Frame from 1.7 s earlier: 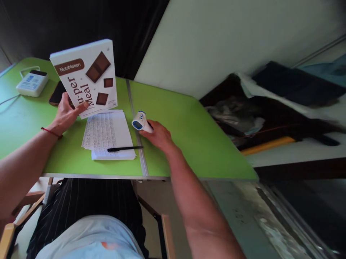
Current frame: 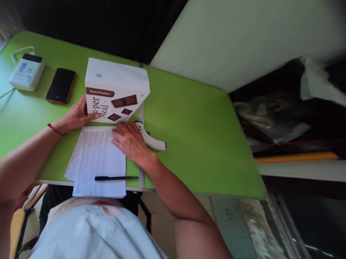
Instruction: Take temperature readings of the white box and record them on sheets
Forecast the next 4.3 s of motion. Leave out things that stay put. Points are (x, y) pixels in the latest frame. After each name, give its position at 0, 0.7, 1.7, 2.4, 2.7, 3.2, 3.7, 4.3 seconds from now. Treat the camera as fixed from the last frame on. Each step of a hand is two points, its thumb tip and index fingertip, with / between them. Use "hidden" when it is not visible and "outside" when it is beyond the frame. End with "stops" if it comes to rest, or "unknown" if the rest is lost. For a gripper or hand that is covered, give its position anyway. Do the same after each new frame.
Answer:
white Super Meal box: (115, 94) (123, 88) stops
black pen: (116, 178) (130, 149) (132, 131) (133, 133) stops
right hand: (114, 140)/(111, 135) (127, 158)/(127, 160) (116, 129)/(119, 131) (117, 130)/(119, 134) stops

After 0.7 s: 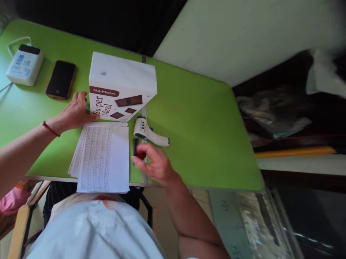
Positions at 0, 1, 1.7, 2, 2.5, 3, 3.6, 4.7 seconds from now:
black pen: (135, 148) (136, 129) stops
right hand: (131, 157)/(131, 158) (119, 127)/(122, 129) (119, 128)/(121, 132) (118, 128)/(120, 132) (118, 128)/(121, 132) (120, 128)/(122, 131) stops

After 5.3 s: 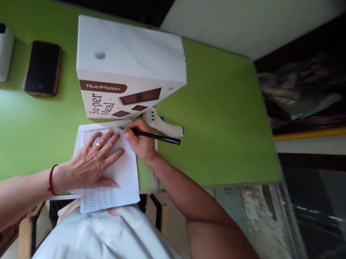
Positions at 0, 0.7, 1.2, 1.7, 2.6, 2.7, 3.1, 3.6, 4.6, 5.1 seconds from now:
white Super Meal box: (129, 70) (129, 70) (129, 70) (116, 86) (116, 87) (114, 88) (114, 88) (114, 88) (114, 87) (112, 80)
black pen: (151, 135) (156, 145) (108, 158) (103, 158) stops
white and blue infrared thermometer: (161, 124) (161, 124) (161, 124) (148, 124) (132, 145) (130, 145) (128, 146) (128, 145) (128, 143) (151, 119)
left hand: (116, 183)/(122, 151) (117, 183)/(122, 152) (82, 117)/(77, 102) (96, 120)/(95, 89) (98, 123)/(91, 101) (97, 124)/(92, 102) (97, 124)/(94, 104) (97, 124)/(94, 104) (97, 125)/(93, 103) (95, 118)/(88, 90)
right hand: (125, 127)/(127, 132) (127, 131)/(128, 132) (125, 142)/(121, 148) (147, 135)/(148, 116) (119, 149)/(122, 148) (118, 149)/(121, 149) (115, 149)/(118, 151) (114, 150)/(118, 153) (116, 150)/(119, 151) (149, 132)/(149, 120)

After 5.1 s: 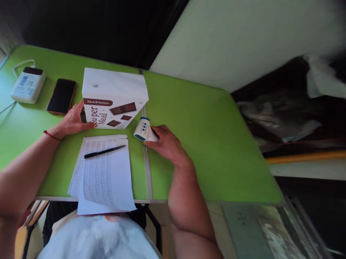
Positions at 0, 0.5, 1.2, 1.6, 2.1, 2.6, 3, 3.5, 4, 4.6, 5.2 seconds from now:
white Super Meal box: (114, 99) (118, 90) stops
black pen: (104, 151) (104, 151) (146, 127) (144, 141) (138, 144) (137, 144) (139, 144) stops
left hand: (99, 126)/(96, 105) (89, 128)/(86, 113) (103, 178)/(107, 160) (110, 173)/(114, 146) (111, 174)/(114, 144) (111, 175)/(114, 143) stops
right hand: (144, 143)/(145, 133) (144, 139)/(144, 128) (137, 137)/(138, 139) (121, 139)/(125, 140) (122, 138)/(123, 143) (121, 139)/(123, 143) (122, 138)/(124, 143) stops

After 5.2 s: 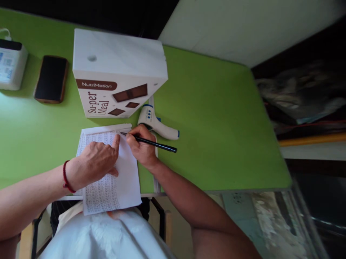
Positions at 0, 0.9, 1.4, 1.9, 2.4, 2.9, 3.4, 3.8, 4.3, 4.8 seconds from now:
white Super Meal box: (118, 75) (118, 75) (118, 75) (118, 75) (112, 81) (122, 94) stops
black pen: (149, 142) (148, 141) (153, 148) (109, 160) (109, 169) stops
white and blue infrared thermometer: (156, 124) (156, 124) (156, 124) (156, 124) (161, 114) (138, 142) (131, 145) stops
left hand: (114, 172)/(117, 136) (114, 172)/(117, 136) (112, 171)/(115, 138) (92, 116)/(93, 92) (97, 112)/(88, 100) (102, 123)/(98, 113) stops
right hand: (128, 134)/(131, 139) (128, 134)/(130, 138) (132, 134)/(131, 136) (125, 143)/(114, 142) (149, 126)/(153, 118) (126, 146)/(126, 146) (118, 149)/(120, 144) (117, 147)/(121, 149) (118, 147)/(124, 151) (119, 147)/(123, 151)

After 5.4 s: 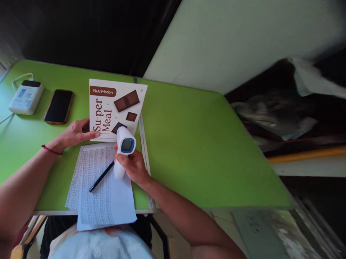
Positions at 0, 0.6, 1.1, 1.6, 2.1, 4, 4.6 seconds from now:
white Super Meal box: (115, 110) (115, 111) (108, 105) (111, 103) (112, 101) stops
black pen: (104, 173) (104, 173) (104, 173) (104, 173) (101, 160) (131, 150) (132, 149)
white and blue infrared thermometer: (123, 150) (124, 149) (138, 140) (142, 134) (146, 138) stops
left hand: (102, 135)/(98, 129) (101, 136)/(96, 127) (96, 130)/(90, 119) (92, 130)/(87, 113) (97, 155)/(97, 150) (104, 182)/(113, 151) (103, 183)/(113, 149)
right hand: (113, 155)/(118, 158) (114, 155)/(118, 157) (130, 151)/(132, 142) (141, 142)/(143, 131) (121, 152)/(118, 157) (116, 147)/(119, 152) (117, 147)/(119, 152)

